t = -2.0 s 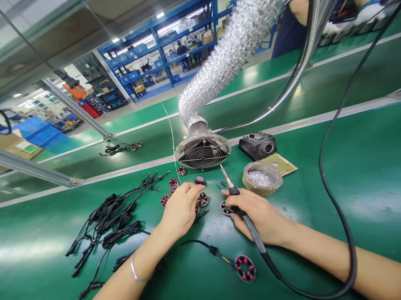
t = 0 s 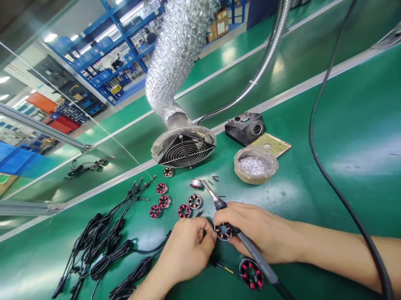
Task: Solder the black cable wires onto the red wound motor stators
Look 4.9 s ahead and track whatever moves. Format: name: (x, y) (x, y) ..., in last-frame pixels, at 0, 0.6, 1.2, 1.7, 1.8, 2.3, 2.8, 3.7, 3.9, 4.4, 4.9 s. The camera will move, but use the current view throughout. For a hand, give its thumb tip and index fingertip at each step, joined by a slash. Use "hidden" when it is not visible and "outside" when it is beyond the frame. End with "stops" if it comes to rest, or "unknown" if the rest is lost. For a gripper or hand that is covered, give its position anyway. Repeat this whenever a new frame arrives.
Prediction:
soldering iron: (243, 239) (244, 239) (244, 233) (241, 231) (240, 235) (232, 228) (231, 229) (232, 234) (231, 236) (281, 206) (280, 200)
red and copper wound stator: (224, 231) (223, 229) (225, 225) hidden hidden hidden hidden hidden hidden (220, 224) (220, 224)
coiled black cable: (133, 277) (133, 277) (152, 287) (136, 278) (132, 280) (144, 274) (144, 273) (138, 277) stops
thin silver solder wire: (110, 135) (111, 135) (134, 123) (128, 108) (124, 103) (103, 118) (109, 125) (118, 126) (109, 129) (109, 134) (113, 137)
left hand: (216, 233)/(210, 245) (211, 234)/(206, 244) (185, 223)/(182, 228) (196, 242)/(197, 246) (195, 235)/(200, 241) (202, 222)/(204, 245) (199, 218)/(203, 230) (203, 225)/(203, 236) (205, 221)/(203, 234) (203, 218)/(202, 231) (204, 218)/(203, 231)
right hand: (235, 234)/(219, 231) (236, 231)/(219, 230) (239, 228)/(219, 226) (225, 229)/(215, 223) (220, 228)/(212, 229) (208, 225)/(206, 220) (207, 222)/(202, 216) (209, 221)/(201, 227) (208, 219)/(202, 227) (238, 209)/(231, 209) (235, 210)/(234, 212)

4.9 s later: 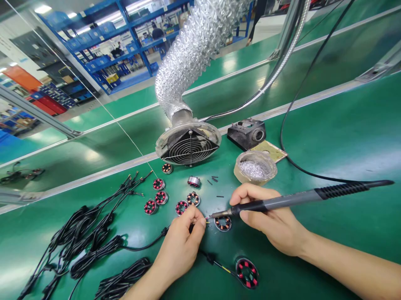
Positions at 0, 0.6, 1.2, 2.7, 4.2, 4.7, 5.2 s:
soldering iron: (285, 201) (287, 213) (286, 220) (240, 235) (281, 204) (278, 206) (288, 228)
thin silver solder wire: (117, 122) (119, 124) (118, 125) (106, 134) (115, 128) stops
left hand: (203, 216)/(200, 229) (203, 216)/(200, 230) (203, 217)/(201, 231) (212, 215)/(203, 233) (206, 218)/(203, 232) stops
right hand: (239, 209)/(237, 210) (239, 215)/(237, 219) (238, 209)/(228, 203) (222, 225)/(208, 220) (238, 208)/(237, 212) (237, 212)/(235, 215) (246, 228)/(237, 229)

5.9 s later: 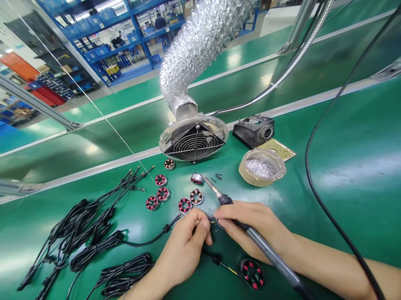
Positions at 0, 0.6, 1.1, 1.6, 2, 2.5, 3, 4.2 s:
soldering iron: (256, 238) (248, 247) (250, 241) (250, 234) (299, 246) (307, 262) (310, 262) (241, 232)
red and copper wound stator: (222, 223) (223, 225) (224, 226) (229, 218) (223, 217) (223, 217) (223, 217) (222, 220)
coiled black cable: (127, 267) (122, 267) (124, 268) (124, 269) (125, 269) (126, 269) (127, 268) (121, 274)
thin silver solder wire: (110, 122) (110, 120) (105, 120) (106, 120) (109, 122) (108, 124) (109, 123) (90, 89)
left hand: (209, 214)/(207, 234) (208, 225)/(209, 236) (217, 221)/(208, 236) (209, 222)/(206, 230) (208, 223)/(205, 231) (210, 222)/(205, 232) (210, 222)/(205, 233) (206, 223)/(205, 230)
right hand: (223, 217)/(214, 221) (226, 227)/(212, 232) (224, 227)/(213, 226) (225, 220)/(212, 212) (252, 231)/(230, 215) (262, 247)/(243, 244) (262, 247)/(244, 244) (224, 225)/(213, 224)

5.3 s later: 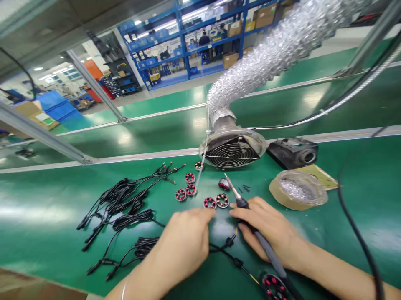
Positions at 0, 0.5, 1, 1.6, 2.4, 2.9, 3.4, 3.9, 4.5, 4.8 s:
soldering iron: (256, 231) (228, 222) (204, 215) (206, 205) (209, 193) (245, 233) (246, 247) (241, 251) stops
red and copper wound stator: (243, 223) (222, 215) (203, 207) (183, 170) (164, 135) stops
red wound stator with leads: (275, 288) hidden hidden hidden (165, 137) stops
coiled black cable: (147, 245) (165, 251) (107, 213) (140, 141) (126, 144) stops
coiled black cable: (145, 253) (164, 264) (97, 222) (139, 143) (123, 146) stops
red and copper wound stator: (222, 201) (222, 201) (222, 201) (222, 201) (222, 201) (236, 219) (229, 235) (228, 240) stops
red wound stator: (210, 203) (210, 203) (210, 203) (210, 203) (210, 203) (219, 218) (219, 206) stops
thin silver solder wire: (207, 137) (149, 131) (120, 157) (106, 160) (139, 149) (169, 110) (165, 121) (159, 126) (158, 129) (160, 122)
left hand: (203, 223)/(218, 217) (145, 268)/(152, 255) (84, 223)/(94, 216) (114, 179)/(125, 177) (124, 186)/(136, 179) (203, 216)/(207, 225) (228, 233)/(216, 245) (219, 224)/(210, 231) (229, 239)/(213, 243) (228, 229)/(213, 237)

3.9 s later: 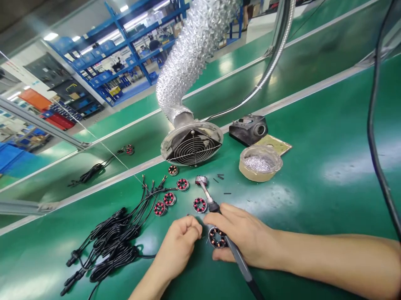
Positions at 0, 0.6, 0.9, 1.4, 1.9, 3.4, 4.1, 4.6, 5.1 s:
soldering iron: (231, 243) (230, 242) (231, 242) (238, 229) (236, 241) (225, 247) (235, 233) (255, 218) (274, 196)
coiled black cable: (115, 262) (115, 262) (115, 262) (129, 261) (141, 262) stops
red and copper wound stator: (217, 237) (217, 236) (217, 236) (221, 217) hidden hidden hidden (218, 217) (218, 217)
thin silver solder wire: (103, 146) (103, 149) (103, 141) (130, 124) (98, 132) (109, 131) (97, 136) (108, 135) (104, 140)
left hand: (201, 226)/(195, 236) (213, 238)/(201, 248) (209, 228)/(199, 242) (197, 234)/(194, 244) (208, 234)/(215, 258) (209, 229)/(213, 243) (209, 225)/(207, 242) (206, 212)/(201, 226) (206, 219)/(201, 234)
right hand: (217, 255)/(207, 227) (220, 249)/(208, 228) (224, 242)/(207, 230) (225, 226)/(211, 213) (219, 235)/(210, 235) (211, 237)/(198, 244) (213, 220)/(205, 219) (227, 200)/(213, 192) (234, 207)/(233, 209)

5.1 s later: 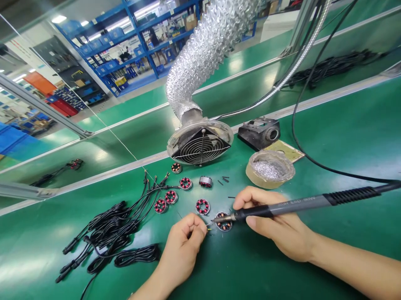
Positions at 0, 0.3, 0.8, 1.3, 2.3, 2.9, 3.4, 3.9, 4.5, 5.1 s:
soldering iron: (288, 207) (290, 208) (290, 216) (295, 222) (247, 242) (243, 233) (293, 238) (297, 222) (303, 232) (254, 248)
thin silver solder wire: (110, 130) (113, 131) (113, 133) (114, 135) (111, 137) (111, 137) (111, 136) (114, 139) (114, 139) (109, 138)
left hand: (209, 221)/(203, 236) (209, 222)/(203, 237) (207, 222)/(204, 237) (210, 222)/(204, 238) (212, 220)/(208, 239) (212, 218)/(207, 235) (211, 220)/(207, 236) (210, 219)/(206, 236) (211, 220)/(208, 237) (208, 221)/(207, 244)
right hand: (242, 214)/(240, 216) (245, 217)/(242, 219) (246, 221)/(241, 225) (252, 222)/(244, 225) (221, 225)/(208, 226) (221, 221)/(208, 213) (238, 218)/(221, 203) (249, 222)/(243, 226) (256, 230)/(247, 232) (222, 225)/(210, 229)

